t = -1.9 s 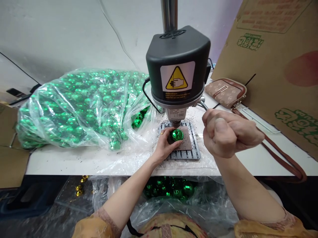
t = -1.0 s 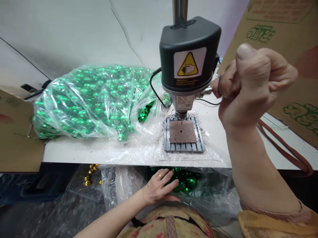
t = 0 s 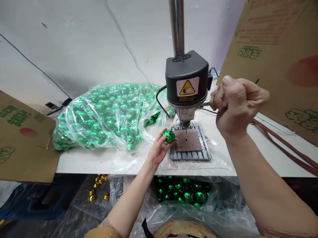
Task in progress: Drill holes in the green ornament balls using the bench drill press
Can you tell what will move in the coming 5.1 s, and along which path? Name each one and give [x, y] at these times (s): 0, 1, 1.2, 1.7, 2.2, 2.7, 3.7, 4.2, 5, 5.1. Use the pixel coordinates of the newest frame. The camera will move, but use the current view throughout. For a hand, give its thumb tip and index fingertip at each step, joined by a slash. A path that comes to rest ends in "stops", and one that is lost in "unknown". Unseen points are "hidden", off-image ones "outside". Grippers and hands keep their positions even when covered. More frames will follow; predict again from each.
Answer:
green ornament ball: [169, 137] [183, 135] [182, 134] [185, 135] [186, 136] [187, 136] [187, 137] [190, 162] hidden hidden
drill press lever with red knob: [208, 103] [215, 102] [215, 102] [216, 101] [212, 102] [209, 105] [209, 108] [207, 101] stops
left hand: [167, 133]/[167, 129] [188, 140]/[181, 129] [186, 138]/[180, 127] [190, 140]/[183, 129] [192, 140]/[185, 130] [192, 141]/[186, 131] [192, 141]/[186, 132] [196, 168]/[187, 155] [158, 118]/[157, 115] [158, 118]/[157, 115]
right hand: [225, 78]/[226, 106] [228, 77]/[224, 107] [227, 75]/[223, 107] [226, 74]/[224, 107] [225, 77]/[225, 107] [224, 97]/[231, 120] [213, 120]/[229, 135] [224, 73]/[229, 100] [221, 79]/[222, 106] [221, 80]/[222, 106]

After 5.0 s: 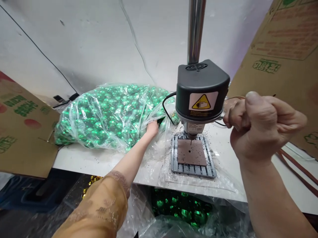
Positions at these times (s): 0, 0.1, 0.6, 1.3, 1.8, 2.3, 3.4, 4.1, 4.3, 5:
green ornament ball: hidden hidden [168, 130] [186, 143] [191, 147] [191, 147] [191, 148] [185, 188] hidden hidden
left hand: [161, 123]/[161, 119] [161, 123]/[161, 120] [167, 123]/[167, 123] [188, 144]/[182, 137] [195, 154]/[190, 141] [195, 155]/[189, 142] [194, 156]/[189, 142] [191, 194]/[187, 180] [186, 231]/[184, 212] [163, 128]/[165, 120]
right hand: [244, 96]/[242, 126] [244, 97]/[241, 127] [248, 96]/[246, 126] [251, 96]/[249, 126] [251, 97]/[250, 127] [248, 111]/[254, 140] [229, 136]/[251, 154] [245, 93]/[248, 122] [248, 95]/[245, 124] [247, 99]/[244, 126]

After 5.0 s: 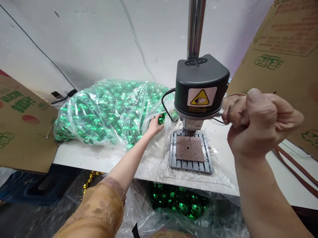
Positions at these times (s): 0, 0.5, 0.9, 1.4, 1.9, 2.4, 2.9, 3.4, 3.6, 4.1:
green ornament ball: [161, 119] [173, 137] [183, 139] [189, 143] [190, 144] [190, 144] [190, 145] [190, 144] [189, 145] hidden
left hand: [163, 126]/[164, 118] [172, 131]/[172, 129] [185, 140]/[181, 131] [192, 149]/[187, 136] [194, 152]/[189, 138] [194, 152]/[189, 139] [194, 152]/[189, 139] [194, 152]/[189, 139] [194, 150]/[188, 138] [184, 207]/[187, 187]
right hand: [246, 95]/[242, 123] [249, 95]/[243, 127] [251, 95]/[247, 126] [251, 98]/[248, 126] [249, 101]/[247, 130] [241, 119]/[250, 142] [233, 131]/[247, 150] [231, 130]/[241, 151] [243, 94]/[247, 126] [247, 91]/[242, 121]

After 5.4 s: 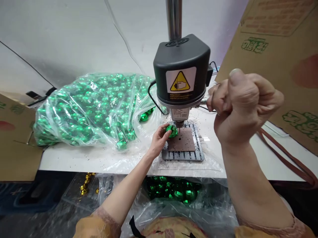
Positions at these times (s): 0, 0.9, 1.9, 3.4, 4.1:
green ornament ball: [171, 131] [180, 136] [180, 137] hidden hidden
left hand: [171, 129]/[170, 124] [184, 142]/[179, 130] [185, 142]/[179, 131] [146, 120]/[150, 117] [159, 123]/[157, 117]
right hand: [229, 75]/[226, 109] [231, 74]/[231, 109] [215, 117]/[234, 136] [228, 73]/[223, 106] [229, 75]/[227, 110]

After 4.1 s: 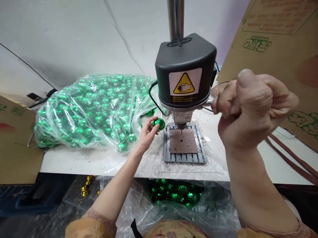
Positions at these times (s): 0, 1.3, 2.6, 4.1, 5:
green ornament ball: [159, 124] [182, 138] [183, 138] hidden hidden
left hand: [160, 125]/[158, 118] [186, 143]/[182, 131] [187, 144]/[182, 132] [132, 161]/[120, 156] [114, 127]/[112, 127]
right hand: [237, 76]/[235, 114] [236, 76]/[241, 113] [218, 125]/[235, 141] [234, 77]/[236, 111] [231, 77]/[234, 111]

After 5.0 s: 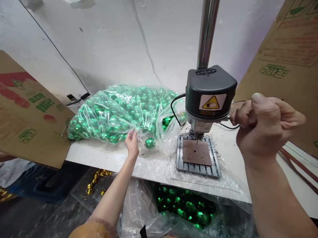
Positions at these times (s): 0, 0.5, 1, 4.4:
drill press lever with red knob: [229, 117] [226, 119] [220, 119] [273, 92]
large clear plastic bag of green balls: [125, 115] [127, 115] [127, 117] [115, 122]
left hand: [135, 129]/[132, 129] [142, 130]/[139, 132] [136, 144]/[129, 144] [145, 141]/[146, 132]

